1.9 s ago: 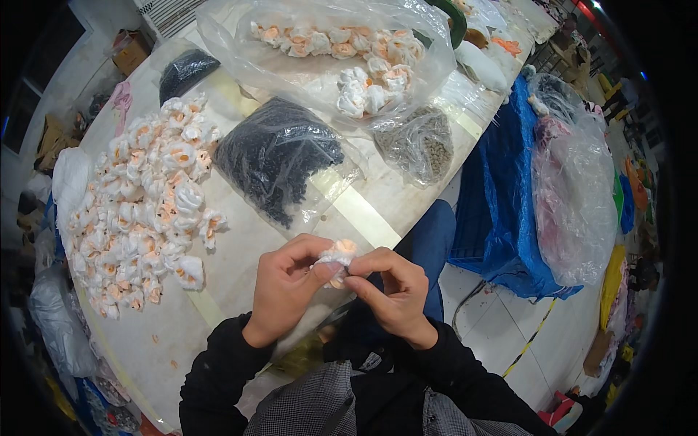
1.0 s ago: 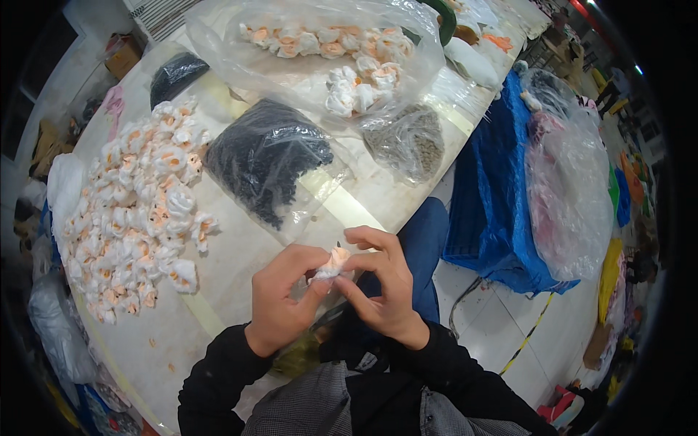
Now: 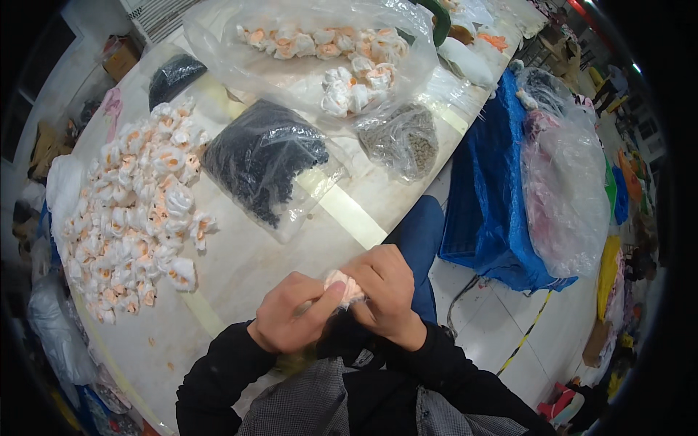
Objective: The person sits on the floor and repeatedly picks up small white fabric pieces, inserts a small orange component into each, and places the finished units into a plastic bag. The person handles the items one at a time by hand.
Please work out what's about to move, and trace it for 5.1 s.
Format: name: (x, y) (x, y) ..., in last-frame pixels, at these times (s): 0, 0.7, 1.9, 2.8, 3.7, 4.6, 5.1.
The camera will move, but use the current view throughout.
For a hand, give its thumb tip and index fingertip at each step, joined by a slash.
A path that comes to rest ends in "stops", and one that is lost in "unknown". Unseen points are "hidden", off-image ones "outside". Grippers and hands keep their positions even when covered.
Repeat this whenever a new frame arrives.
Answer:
white and peach fabric piece: (344, 289) (349, 292) (359, 305) (190, 207) (190, 207) (190, 207) hidden
white and peach fabric piece: hidden hidden hidden (352, 84) (301, 252) (272, 239) (276, 239)
left hand: (322, 302)/(343, 286) (328, 306)/(342, 293) (341, 314)/(361, 301) (186, 219)/(184, 212) (296, 258)/(301, 238) (265, 239)/(278, 227) (267, 240)/(269, 226)
right hand: (347, 286)/(342, 266) (349, 291)/(346, 271) (353, 303)/(358, 290) (348, 75)/(354, 76) (306, 203)/(309, 192) (305, 195)/(310, 188) (306, 199)/(305, 186)

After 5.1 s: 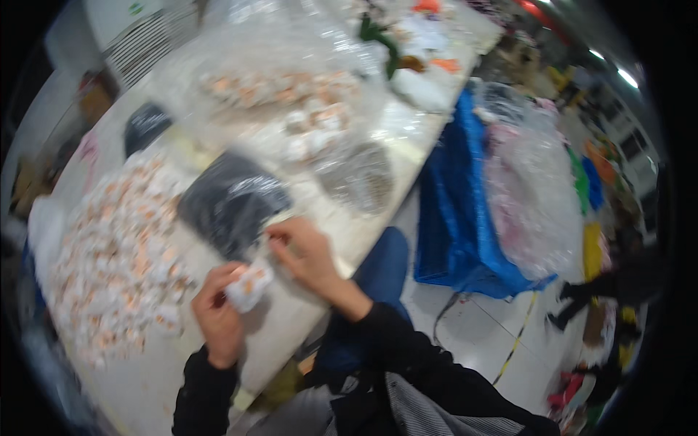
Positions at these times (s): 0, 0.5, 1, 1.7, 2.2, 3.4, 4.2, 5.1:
white and peach fabric piece: (249, 283) (265, 299) (255, 296) (276, 288) (292, 282) (299, 298) (293, 305) (243, 279)
left hand: (241, 285)/(241, 272) (257, 299)/(249, 280) (261, 292)/(259, 277) (273, 287)/(270, 280) (291, 278)/(288, 276) (296, 300)/(297, 286) (279, 304)/(286, 295) (241, 271)/(244, 262)
right hand: (272, 244)/(270, 232) (274, 283)/(265, 276) (265, 317)/(264, 305) (281, 300)/(278, 282) (314, 306)/(313, 288) (308, 308)/(315, 296) (299, 308)/(301, 283) (285, 262)/(283, 238)

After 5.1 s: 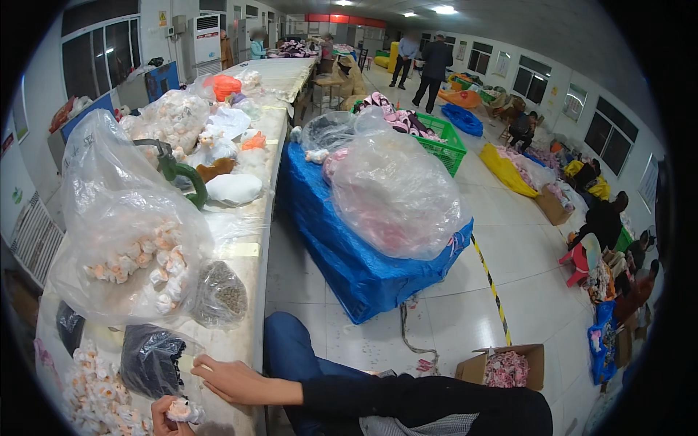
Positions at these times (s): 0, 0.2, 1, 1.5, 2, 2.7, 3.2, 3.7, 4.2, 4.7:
white and peach fabric piece: (183, 411) (184, 410) (198, 413) (209, 407) (205, 408) (207, 408) (211, 405) (208, 408) (224, 412) (229, 411)
left hand: (178, 406)/(176, 399) (182, 408)/(175, 398) (198, 410)/(189, 407) (209, 406)/(200, 401) (205, 409)/(198, 404) (212, 407)/(214, 401) (213, 405)/(217, 401) (211, 410)/(206, 402) (214, 415)/(212, 406) (219, 411)/(218, 405)
right hand: (209, 386)/(195, 370) (195, 375)/(186, 364) (185, 380)/(180, 374) (193, 370)/(192, 364) (185, 374)/(182, 368) (224, 406)/(219, 399) (229, 408)/(224, 400) (220, 411)/(222, 402) (228, 415)/(213, 396) (235, 411)/(227, 398)

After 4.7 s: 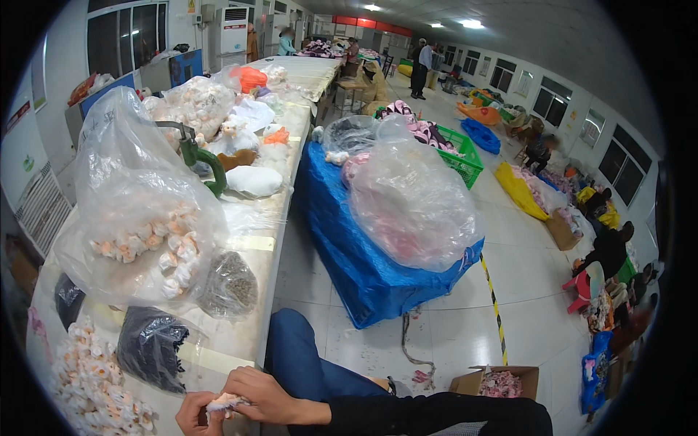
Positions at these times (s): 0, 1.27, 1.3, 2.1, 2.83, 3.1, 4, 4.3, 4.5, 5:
white and peach fabric piece: (226, 403) (126, 379) stops
white and peach fabric piece: hidden (173, 264) (172, 263) (179, 408) (165, 406) (168, 407) (209, 401) (211, 400) stops
left hand: (217, 404)/(216, 397) (152, 394)/(150, 381) (160, 394)/(157, 380) (181, 403)/(169, 386) (163, 400)/(157, 398) (163, 402)/(160, 398) (201, 392)/(211, 391) (202, 392)/(213, 391) (202, 394)/(210, 391) (214, 398)/(213, 390)
right hand: (232, 404)/(226, 391) (169, 262)/(175, 252) (167, 263)/(174, 255) (212, 401)/(204, 394) (191, 372)/(187, 366) (186, 375)/(185, 369) (220, 403)/(217, 394) (222, 406)/(222, 398) stops

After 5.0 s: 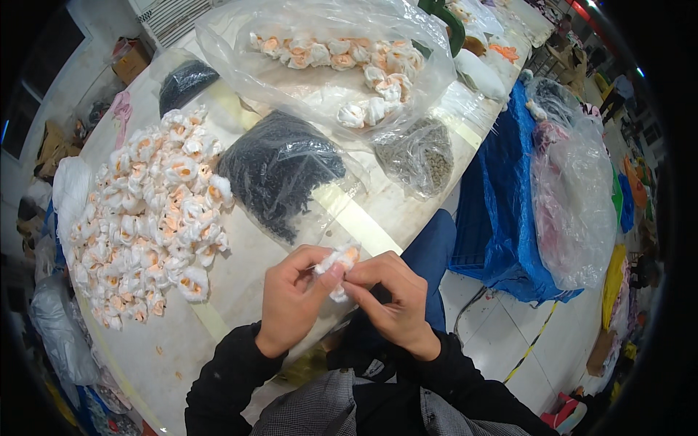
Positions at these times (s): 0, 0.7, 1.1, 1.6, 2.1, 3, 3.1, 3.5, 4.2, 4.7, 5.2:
white and peach fabric piece: (339, 268) (363, 295) (364, 293) (323, 267) (261, 237) (292, 244) (298, 249) (309, 259) (317, 258) (335, 270) (324, 269)
left hand: (338, 271)/(341, 260) (343, 317)/(365, 304) (349, 316)/(367, 303) (307, 265)/(305, 243) (252, 241)/(247, 222) (281, 249)/(280, 231) (288, 250)/(289, 235) (300, 251)/(312, 254) (311, 267)/(314, 260) (312, 278)/(320, 260) (308, 278)/(315, 259)
right hand: (346, 287)/(353, 277) (362, 297)/(354, 266) (354, 293)/(354, 271) (334, 273)/(330, 240) (306, 218)/(315, 211) (304, 308)/(304, 296) (305, 294)/(300, 281) (328, 272)/(328, 259) (325, 278)/(329, 264) (331, 274)/(329, 238) (324, 271)/(327, 249)

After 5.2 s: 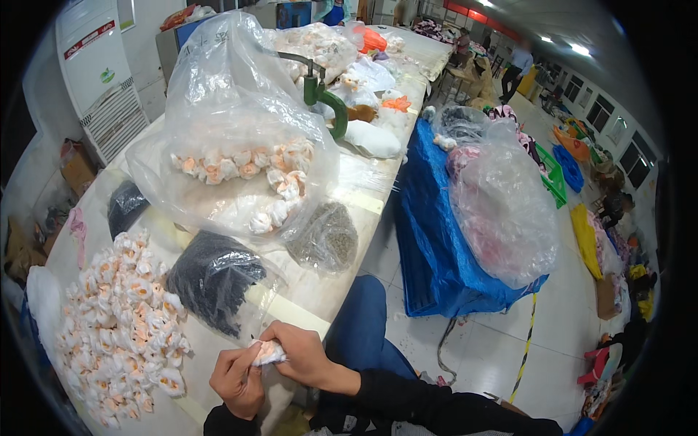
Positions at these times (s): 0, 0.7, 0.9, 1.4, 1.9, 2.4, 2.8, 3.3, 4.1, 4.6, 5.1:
white and peach fabric piece: (268, 352) (157, 319) hidden hidden hidden hidden hidden hidden hidden hidden hidden
bunch of white and peach fabric pieces: (289, 170) (289, 170) (283, 166) (292, 175) (269, 213) (271, 227) (264, 210) stops
left hand: (258, 362)/(257, 346) (157, 326)/(146, 311) (249, 345)/(241, 332) (287, 353)/(283, 344) (282, 350)/(282, 346) (285, 351)/(287, 347) (284, 350)/(287, 347) (282, 348)/(287, 342) (258, 352)/(254, 340) (255, 358)/(262, 342) (249, 355)/(247, 345)
right hand: (271, 354)/(265, 337) (283, 271)/(280, 253) (261, 203)/(264, 176) (273, 179)/(276, 163) (253, 213)/(260, 205) (251, 218)/(258, 210) (271, 205)/(266, 192) (281, 208)/(278, 199) (262, 297)/(262, 285) (256, 294)/(260, 287) (252, 304)/(252, 298)

